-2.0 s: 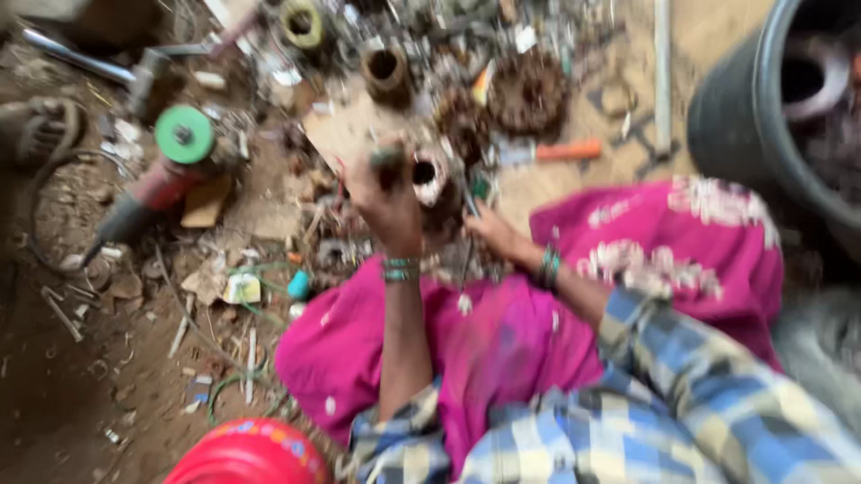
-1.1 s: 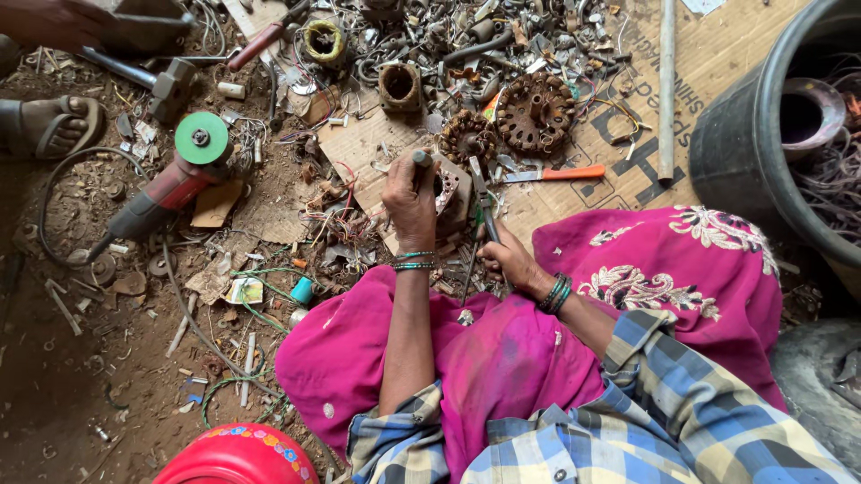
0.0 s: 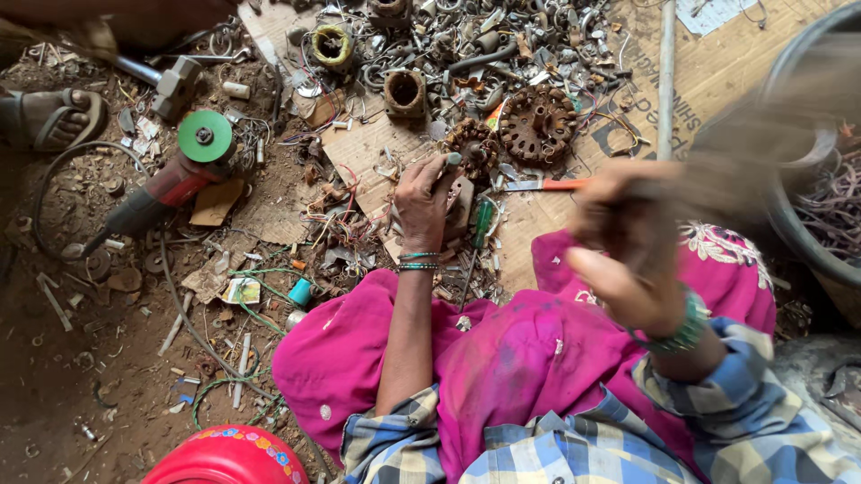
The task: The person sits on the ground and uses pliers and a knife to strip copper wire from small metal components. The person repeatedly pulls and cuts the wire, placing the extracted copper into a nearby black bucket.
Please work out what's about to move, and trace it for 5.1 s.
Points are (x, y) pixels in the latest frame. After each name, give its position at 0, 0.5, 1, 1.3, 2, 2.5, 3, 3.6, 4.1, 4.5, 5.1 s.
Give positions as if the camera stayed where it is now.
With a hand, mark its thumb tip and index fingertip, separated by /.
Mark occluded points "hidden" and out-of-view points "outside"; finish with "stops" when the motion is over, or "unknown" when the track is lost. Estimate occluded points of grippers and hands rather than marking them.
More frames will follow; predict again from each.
metal pliers: (720, 168) (584, 165) (536, 187) (526, 210) (528, 208) (526, 211) (524, 211) (528, 213) (523, 211) (524, 212) (595, 254)
steel punch rod: (449, 165) (451, 159) (356, 172) (408, 179) (419, 184) (432, 197) (437, 196) (439, 175) (438, 173) (443, 177) (473, 186)
small square motor stator: (449, 192) (449, 192) (449, 192) (449, 192) (458, 208) (457, 209) (451, 200) (468, 202) stops
left hand: (456, 171)/(448, 154) (454, 175)/(447, 154) (381, 167)/(374, 159) (414, 182)/(406, 166) (433, 211)/(420, 163) (448, 219)/(420, 173) (464, 213)/(413, 180) (444, 181)/(439, 165) (458, 177)/(450, 163) (461, 180)/(456, 166) (478, 189)/(475, 171)
right hand: (577, 258)/(594, 212) (542, 233)/(562, 184) (527, 245)/(541, 228) (523, 255)/(539, 240) (524, 254)/(541, 238) (523, 255)/(540, 241) (522, 252)/(539, 239) (526, 254)/(541, 232) (523, 255)/(538, 234) (523, 255)/(538, 234) (553, 272)/(579, 246)

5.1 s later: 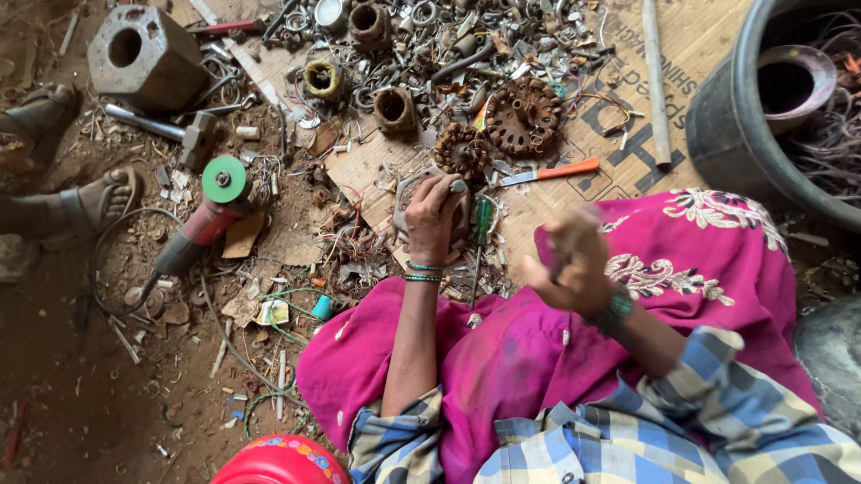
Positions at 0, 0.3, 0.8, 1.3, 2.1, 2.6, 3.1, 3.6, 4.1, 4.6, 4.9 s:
metal pliers: (570, 237) (494, 199) (724, 225) (662, 194) (523, 177) (652, 188) (530, 157) (522, 167) (499, 198) (485, 224) (486, 220)
steel punch rod: (455, 190) (460, 197) (437, 185) (442, 185) (425, 191) (444, 190) (450, 187) (437, 193) (430, 187) (416, 186) (417, 191)
left hand: (460, 192)/(454, 175) (459, 196)/(458, 177) (449, 186)/(444, 172) (449, 191)/(445, 176) (443, 191)/(435, 175) (455, 191)/(449, 178) (458, 195)/(452, 181) (452, 193)/(445, 180) (446, 182)/(434, 176) (436, 182)/(422, 176) (431, 185)/(424, 178)
right hand: (533, 260)/(553, 231) (515, 246)/(532, 220) (590, 248)/(633, 219) (527, 254)/(556, 243) (524, 241)/(543, 197) (570, 246)/(607, 205) (525, 236)/(549, 182) (523, 231)/(545, 184) (505, 256)/(506, 229) (484, 251)/(484, 248) (490, 254)/(487, 248)

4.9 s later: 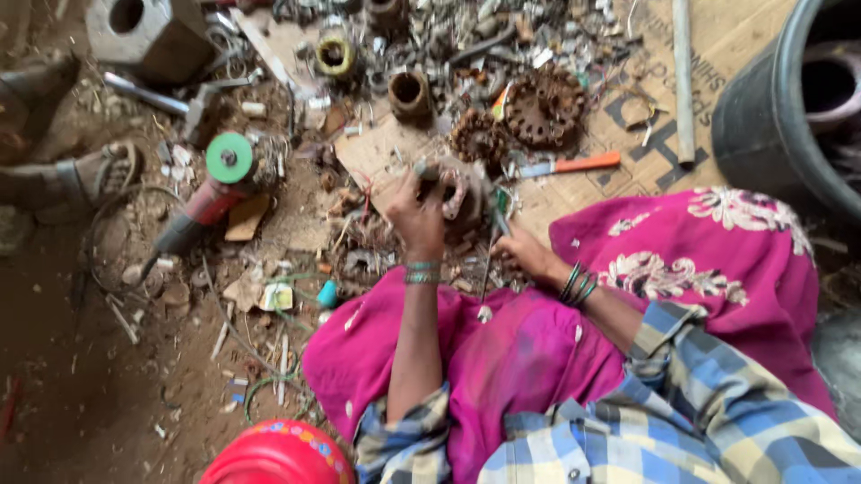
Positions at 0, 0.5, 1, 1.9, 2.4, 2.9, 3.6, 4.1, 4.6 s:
metal pliers: (495, 208) (507, 198) (569, 170) (500, 195) (491, 175) (476, 202) (594, 176) (498, 204) (499, 203)
steel punch rod: (426, 176) (441, 178) (459, 179) (461, 186) (461, 181) (445, 175) (446, 180) (420, 183) (429, 181)
left hand: (441, 170)/(434, 163) (460, 179)/(449, 168) (468, 182)/(461, 170) (465, 181)/(460, 167) (463, 187)/(458, 172) (455, 181)/(445, 170) (459, 179)/(448, 171) (440, 178)/(427, 172) (450, 186)/(439, 183)
right hand: (498, 243)/(495, 237) (508, 250)/(509, 241) (543, 248)/(563, 217) (508, 235)/(520, 193) (513, 225)/(526, 179) (491, 243)/(490, 241) (519, 231)/(519, 205) (509, 240)/(505, 226) (507, 243)/(507, 239)

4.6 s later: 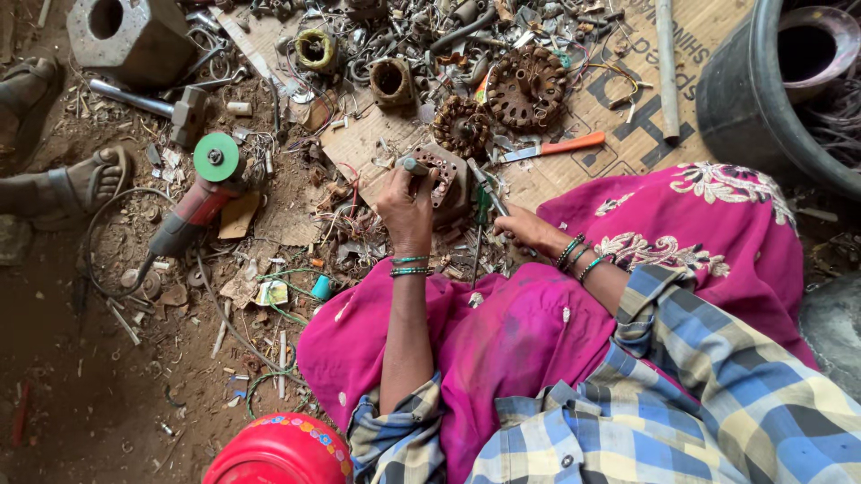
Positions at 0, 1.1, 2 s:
metal pliers: (487, 187) (577, 134) (533, 184)
steel punch rod: (413, 167) (444, 164) (436, 179)
left hand: (435, 171)/(423, 169) (451, 178)/(442, 165) (451, 178)/(442, 171)
right hand: (496, 227)/(496, 223) (521, 206)/(547, 174) (518, 211)/(534, 167)

